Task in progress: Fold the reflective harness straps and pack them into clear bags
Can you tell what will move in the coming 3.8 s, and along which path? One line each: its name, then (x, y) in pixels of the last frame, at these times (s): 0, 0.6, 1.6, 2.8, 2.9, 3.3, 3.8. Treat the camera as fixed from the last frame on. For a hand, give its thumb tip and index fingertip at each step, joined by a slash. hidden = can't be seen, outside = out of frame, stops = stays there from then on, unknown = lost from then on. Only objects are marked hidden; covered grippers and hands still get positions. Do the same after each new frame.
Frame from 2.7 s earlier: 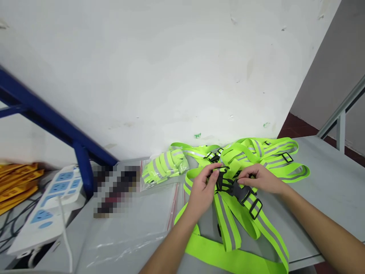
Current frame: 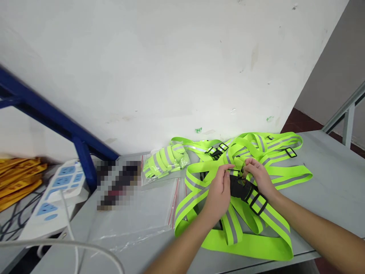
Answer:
neon green reflective harness with black buckle: (242, 199) (234, 186) (210, 170) (227, 167) (226, 170) (228, 185) (231, 185)
left hand: (229, 171)/(234, 167) (221, 166)/(221, 172) (194, 153)/(194, 147) (190, 152)/(189, 143) (196, 156)/(195, 143) (219, 171)/(217, 152) (234, 187)/(239, 170)
right hand: (243, 166)/(246, 166) (249, 158)/(252, 160) (278, 170)/(273, 162) unknown

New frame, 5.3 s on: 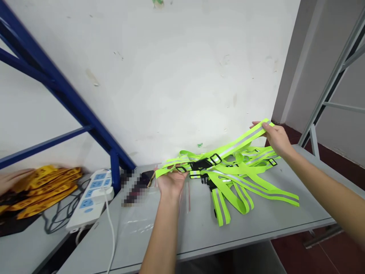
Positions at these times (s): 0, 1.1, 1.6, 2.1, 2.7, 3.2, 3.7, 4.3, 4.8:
neon green reflective harness with black buckle: (220, 164) (239, 167) (238, 168) (234, 166) (231, 165) (232, 163) (230, 165) (232, 168) (232, 174)
left hand: (156, 164)/(171, 165) (198, 171)/(194, 175) (198, 164)/(197, 164) (191, 160)/(189, 157) (191, 163)/(191, 158) (184, 160)/(180, 165) (178, 153)/(186, 161) (188, 160)/(182, 164) (183, 156)/(186, 161)
right hand: (263, 122)/(254, 126) (277, 140)/(277, 139) (274, 144)/(275, 144) (270, 144)/(270, 144) (256, 153)/(261, 143) (268, 139)/(267, 143) (270, 139)/(265, 142) (253, 155)/(254, 156) (251, 159)/(251, 160)

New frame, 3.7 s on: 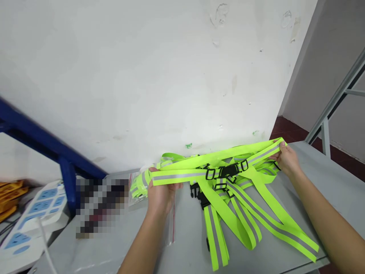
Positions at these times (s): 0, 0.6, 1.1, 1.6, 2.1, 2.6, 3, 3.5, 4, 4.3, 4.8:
neon green reflective harness with black buckle: (231, 175) (233, 179) (234, 188) (232, 173) (238, 183) (240, 183) (239, 180) (238, 179) (234, 181) (234, 178) (242, 185)
left hand: (156, 164)/(169, 173) (173, 172)/(163, 177) (164, 166)/(171, 171) (169, 168)/(167, 166) (176, 202)/(186, 191) (223, 210)/(216, 191) (212, 189)/(212, 191) (199, 183)/(201, 187) (193, 179)/(196, 176) (181, 187)/(192, 176) (169, 193)/(169, 199)
right hand: (280, 139)/(273, 141) (259, 158)/(259, 159) (258, 166)/(257, 166) (284, 140)/(286, 144) (271, 151)/(273, 148) (258, 194)/(251, 182) (251, 169)/(251, 174) (251, 162)/(256, 166) (252, 175)/(260, 172) (261, 160)/(264, 162) (282, 153)/(287, 153)

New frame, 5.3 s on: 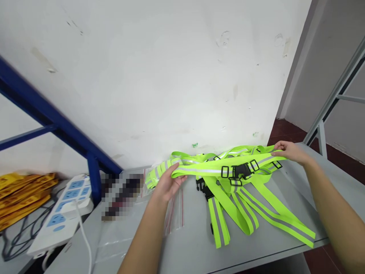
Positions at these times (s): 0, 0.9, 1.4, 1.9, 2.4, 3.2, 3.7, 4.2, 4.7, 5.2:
neon green reflective harness with black buckle: (237, 174) (247, 180) (250, 179) (251, 176) (240, 179) (216, 177) (213, 190) (225, 185) (231, 178) (235, 167)
left hand: (181, 165)/(183, 163) (246, 184)/(243, 173) (246, 183)/(243, 180) (249, 172)/(244, 174) (231, 168)/(225, 175) (210, 170)/(205, 173) (210, 168)/(207, 171) (223, 177)/(218, 164) (221, 190)/(220, 168) (215, 175)/(215, 167)
right hand: (271, 155)/(275, 151) (256, 160)/(258, 163) (250, 165)/(252, 165) (258, 166)/(255, 170) (265, 162)/(270, 163) (208, 188)/(201, 186) (212, 177)/(205, 176) (221, 168)/(220, 157) (234, 158)/(235, 155) (247, 151)/(249, 146)

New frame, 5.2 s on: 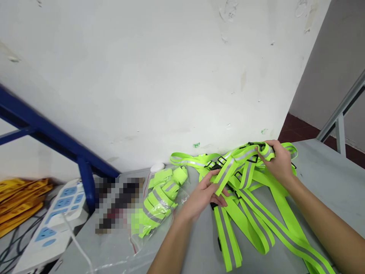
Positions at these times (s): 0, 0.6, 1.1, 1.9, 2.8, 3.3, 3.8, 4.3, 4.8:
neon green reflective harness with black buckle: (245, 171) (239, 191) (237, 195) (237, 183) (238, 174) (239, 170) (231, 176) (239, 190) (237, 192)
left hand: (222, 182)/(221, 170) (236, 192)/(225, 167) (235, 204)/(224, 169) (224, 189)/(225, 169) (222, 189)/(215, 190) (205, 172)/(199, 184) (199, 178)/(189, 177) (236, 193)/(233, 182) (234, 199)/(225, 166)
right hand: (259, 151)/(260, 146) (231, 191)/(230, 179) (236, 201)/(222, 183) (248, 170)/(237, 162) (254, 154)/(250, 148) (260, 146)/(258, 142) (250, 162)/(243, 154) (238, 182)/(232, 173) (233, 207)/(224, 178)

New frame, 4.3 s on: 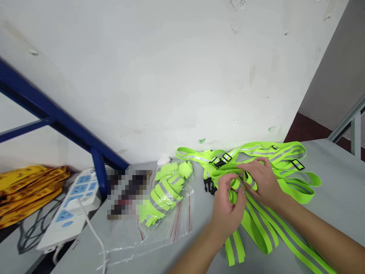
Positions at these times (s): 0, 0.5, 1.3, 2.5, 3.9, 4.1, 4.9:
neon green reflective harness with black buckle: (244, 186) (242, 189) (239, 186) (243, 176) (234, 197) (234, 197) (235, 188)
left hand: (240, 189)/(238, 178) (238, 195)/(230, 162) (237, 184)/(229, 161) (241, 185)/(232, 164) (233, 175)/(231, 189) (226, 167)/(232, 189) (214, 162)/(212, 186)
right hand: (243, 178)/(237, 169) (238, 203)/(229, 174) (244, 181)/(240, 172) (237, 158)/(242, 158) (218, 167)/(220, 166) unknown

